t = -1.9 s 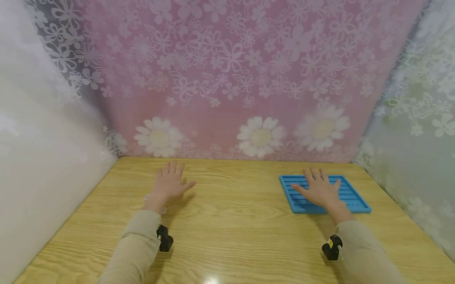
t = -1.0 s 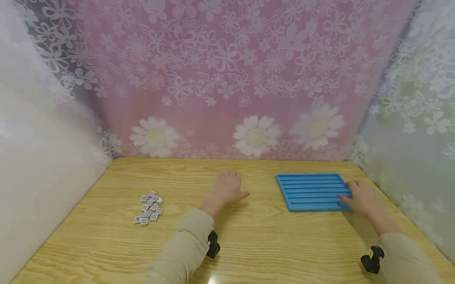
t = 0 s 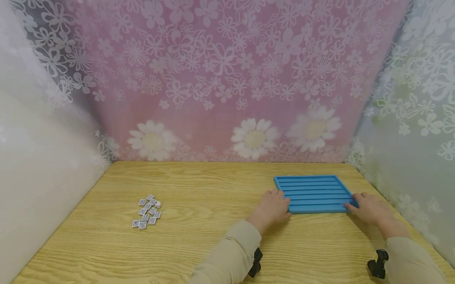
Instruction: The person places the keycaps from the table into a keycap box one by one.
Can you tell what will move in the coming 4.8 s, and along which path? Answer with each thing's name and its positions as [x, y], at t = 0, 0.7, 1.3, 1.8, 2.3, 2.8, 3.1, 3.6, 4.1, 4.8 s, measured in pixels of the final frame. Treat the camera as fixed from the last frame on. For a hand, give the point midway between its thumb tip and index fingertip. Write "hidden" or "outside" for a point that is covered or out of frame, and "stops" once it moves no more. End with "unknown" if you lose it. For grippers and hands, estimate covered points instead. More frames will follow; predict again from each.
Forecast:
blue slotted keycap tray: [316, 194] [314, 194] [306, 194] [297, 193] [285, 192] [271, 192] [263, 193] [251, 196] [239, 199] [231, 207]
left hand: [293, 208] [293, 208] [285, 206] [274, 205] [261, 204] [247, 206] [238, 207] [225, 211] [211, 215] [201, 227]
right hand: [351, 200] [348, 203] [340, 203] [329, 204] [318, 203] [304, 202] [296, 203] [286, 207] [276, 212] [270, 219]

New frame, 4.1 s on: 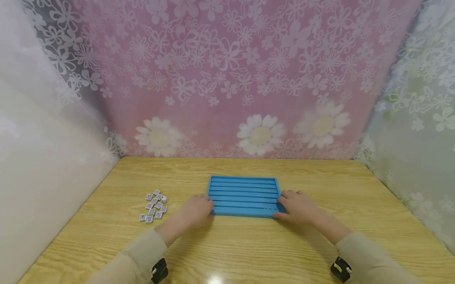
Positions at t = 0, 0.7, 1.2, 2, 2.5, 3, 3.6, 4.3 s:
blue slotted keycap tray: [244, 196] [236, 204] [236, 208] [240, 212] stops
left hand: [216, 211] [206, 222] [206, 228] [208, 233] [205, 226] [183, 205] [169, 195] [172, 198]
right hand: [281, 209] [275, 216] [275, 221] [277, 218] [284, 212] stops

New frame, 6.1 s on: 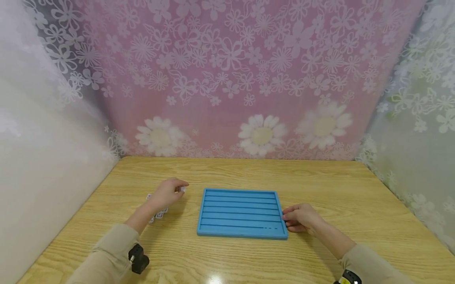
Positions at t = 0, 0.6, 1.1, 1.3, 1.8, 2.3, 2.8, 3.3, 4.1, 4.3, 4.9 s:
small white keycap: [183, 189] [195, 190] [199, 190] [200, 190] [202, 189] [202, 185] [208, 189] stops
left hand: [192, 188] [204, 191] [209, 191] [209, 190] [210, 190] [210, 186] [215, 189] [216, 191] [215, 192] [215, 191] [193, 183]

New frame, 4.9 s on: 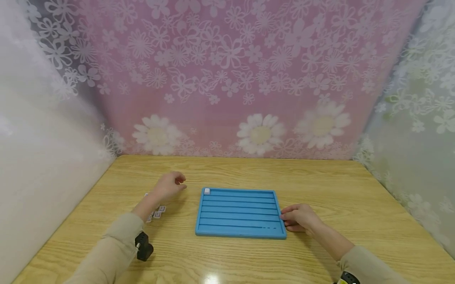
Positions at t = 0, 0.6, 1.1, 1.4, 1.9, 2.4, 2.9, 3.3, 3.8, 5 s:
small white keycap: hidden hidden hidden [158, 194] [161, 193] [163, 192] [166, 187] [176, 187] [186, 186] [197, 185]
left hand: [191, 183] [167, 190] [166, 193] [164, 196] [168, 195] [171, 193] [176, 186] [184, 187] [193, 187] [205, 185]

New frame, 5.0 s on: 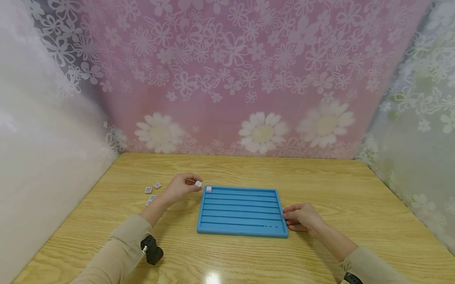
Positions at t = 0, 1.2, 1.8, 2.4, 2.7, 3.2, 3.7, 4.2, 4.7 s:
small white keycap: [198, 183] [202, 184] [201, 183] [207, 182] [210, 182] [213, 185] [215, 188] stops
left hand: [207, 184] [208, 182] [207, 183] [213, 182] [216, 182] [220, 185] [221, 189] stops

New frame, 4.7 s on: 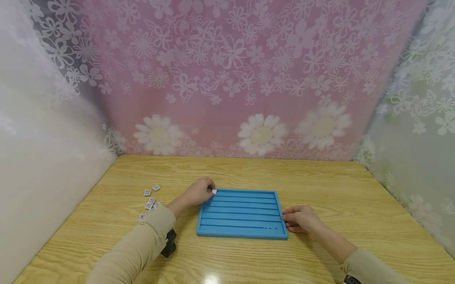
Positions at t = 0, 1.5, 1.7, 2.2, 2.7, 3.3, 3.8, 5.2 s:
small white keycap: [156, 188] hidden hidden hidden [158, 186] [159, 187] [159, 184] [183, 180]
left hand: [219, 191] [187, 178] [177, 178] [167, 181] [166, 187] [166, 188] [166, 184] [191, 180]

